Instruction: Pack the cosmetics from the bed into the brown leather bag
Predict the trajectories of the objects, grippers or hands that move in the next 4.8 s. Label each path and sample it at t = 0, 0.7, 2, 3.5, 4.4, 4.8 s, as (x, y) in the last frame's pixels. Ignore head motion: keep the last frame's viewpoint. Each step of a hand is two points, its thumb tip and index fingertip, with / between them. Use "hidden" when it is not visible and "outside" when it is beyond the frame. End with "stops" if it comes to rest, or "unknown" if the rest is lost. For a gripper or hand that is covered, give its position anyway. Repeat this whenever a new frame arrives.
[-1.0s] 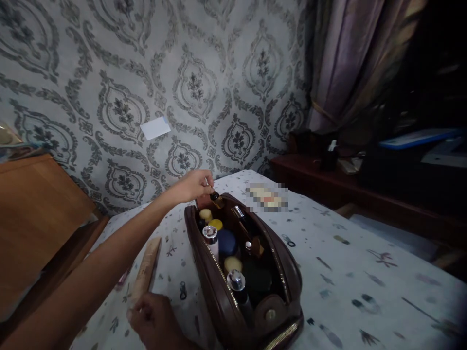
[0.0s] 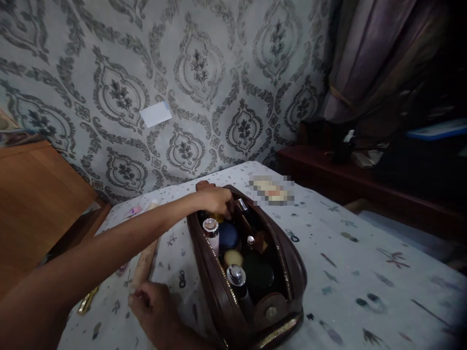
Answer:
left hand: (227, 218)/(230, 216) (237, 228)/(241, 223) (232, 219)/(231, 215) (238, 227)/(241, 221) (224, 215)/(233, 213) (221, 212)/(232, 214)

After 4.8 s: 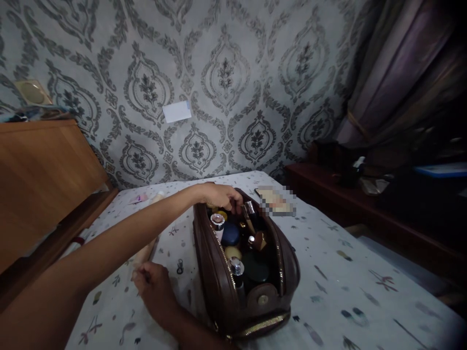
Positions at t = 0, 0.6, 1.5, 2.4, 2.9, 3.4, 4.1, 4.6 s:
shiny gold cosmetic tube: hidden hidden (91, 261) (143, 267) (146, 262) stops
left hand: (228, 210)/(238, 213) (220, 196)/(228, 202) (82, 259)/(83, 258) (133, 267)/(136, 264) unknown
right hand: (134, 275)/(136, 285) (133, 274)/(136, 284) (131, 269)/(130, 280) (145, 249)/(140, 269) (161, 243)/(151, 259) (160, 247)/(153, 263) (149, 249)/(149, 272) (148, 249)/(149, 270)

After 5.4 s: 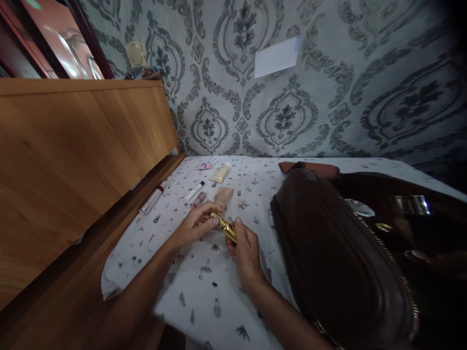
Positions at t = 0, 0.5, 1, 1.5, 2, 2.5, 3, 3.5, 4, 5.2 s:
shiny gold cosmetic tube: (226, 227) (225, 229) (225, 228) (226, 228) (226, 229) (225, 229) (225, 229) (226, 230) (219, 226) (355, 184)
left hand: (220, 219)/(223, 215) (221, 215)/(214, 223) (222, 221)/(223, 213) (221, 220)/(220, 215) (222, 220)/(221, 221) (221, 221)/(222, 215) (222, 220)/(221, 217) (221, 223)/(221, 221) (217, 214)/(215, 213) (370, 179)/(371, 177)
right hand: (235, 215)/(229, 235) (233, 217)/(229, 235) (234, 216)/(230, 235) (235, 216)/(229, 234) (233, 217)/(228, 234) (233, 216)/(229, 234) (233, 216)/(229, 234) (235, 215)/(231, 239) (237, 212)/(228, 233) (231, 217)/(218, 232)

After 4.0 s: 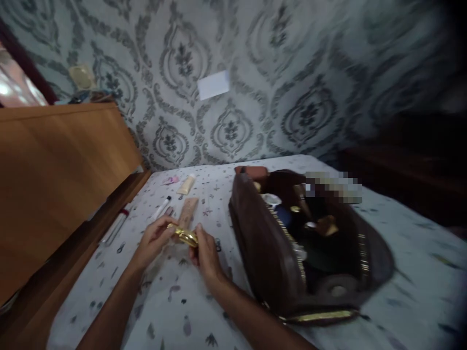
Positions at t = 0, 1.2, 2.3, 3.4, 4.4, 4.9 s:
shiny gold cosmetic tube: (185, 236) (282, 178) hidden hidden hidden hidden
left hand: (177, 226)/(178, 225) (280, 176)/(281, 174) (284, 194)/(283, 193) (285, 202)/(287, 201) (276, 188)/(273, 189) (295, 198)/(294, 202)
right hand: (196, 220)/(191, 242) (194, 226)/(185, 243) (192, 230)/(187, 245) (192, 232)/(187, 245) stops

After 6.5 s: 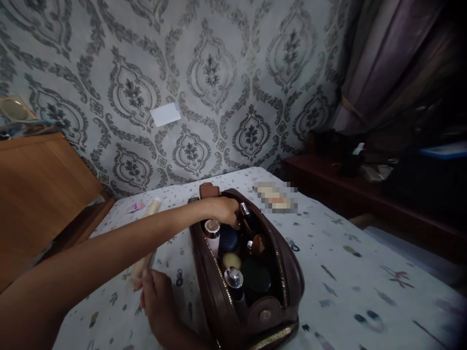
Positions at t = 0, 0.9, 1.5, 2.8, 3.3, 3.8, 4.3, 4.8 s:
cream squeeze tube: (153, 208) (153, 208) (153, 208) (150, 210) (137, 244) (125, 269) (132, 271) (132, 268)
white tube cap: (158, 200) (158, 200) (158, 200) (155, 202) (136, 217) (117, 247) (116, 256) (117, 253)
left hand: (236, 229)/(231, 225) (234, 226)/(230, 225) (139, 212)/(140, 217) (157, 208)/(153, 202) (134, 241)/(145, 223) (109, 247)/(127, 234) (116, 245)/(126, 256) (113, 254)/(125, 248)
right hand: (144, 268)/(138, 291) (144, 267)/(138, 289) (137, 273)/(139, 290) (139, 272)/(142, 286) (149, 257)/(140, 272) (132, 266)/(135, 270) (126, 275)/(135, 262) (151, 252)/(142, 259)

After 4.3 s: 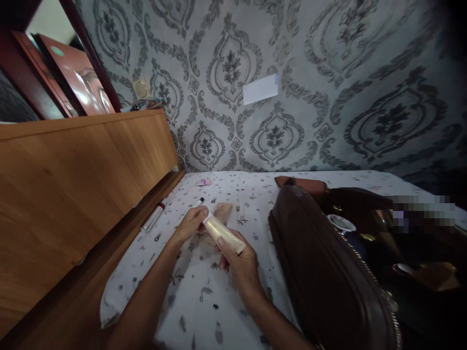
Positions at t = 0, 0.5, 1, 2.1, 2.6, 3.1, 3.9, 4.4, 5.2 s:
cream squeeze tube: (224, 235) (224, 233) (212, 232) (218, 234) (217, 233) (215, 233) (228, 246) (228, 237) (226, 223)
white tube cap: (207, 218) (206, 215) (198, 214) (205, 215) (203, 214) (202, 215) (203, 230) (204, 221) (205, 211)
left hand: (208, 208)/(209, 221) (206, 215)/(210, 213) (201, 205)/(198, 215) (204, 217)/(210, 210) (205, 216)/(210, 211) (204, 217)/(212, 214) (195, 230)/(218, 227) unknown
right hand: (220, 236)/(220, 229) (240, 226)/(225, 229) (221, 234)/(219, 227) (225, 231)/(219, 232) (224, 234)/(223, 228) (224, 233)/(222, 229) (229, 230)/(224, 239) unknown

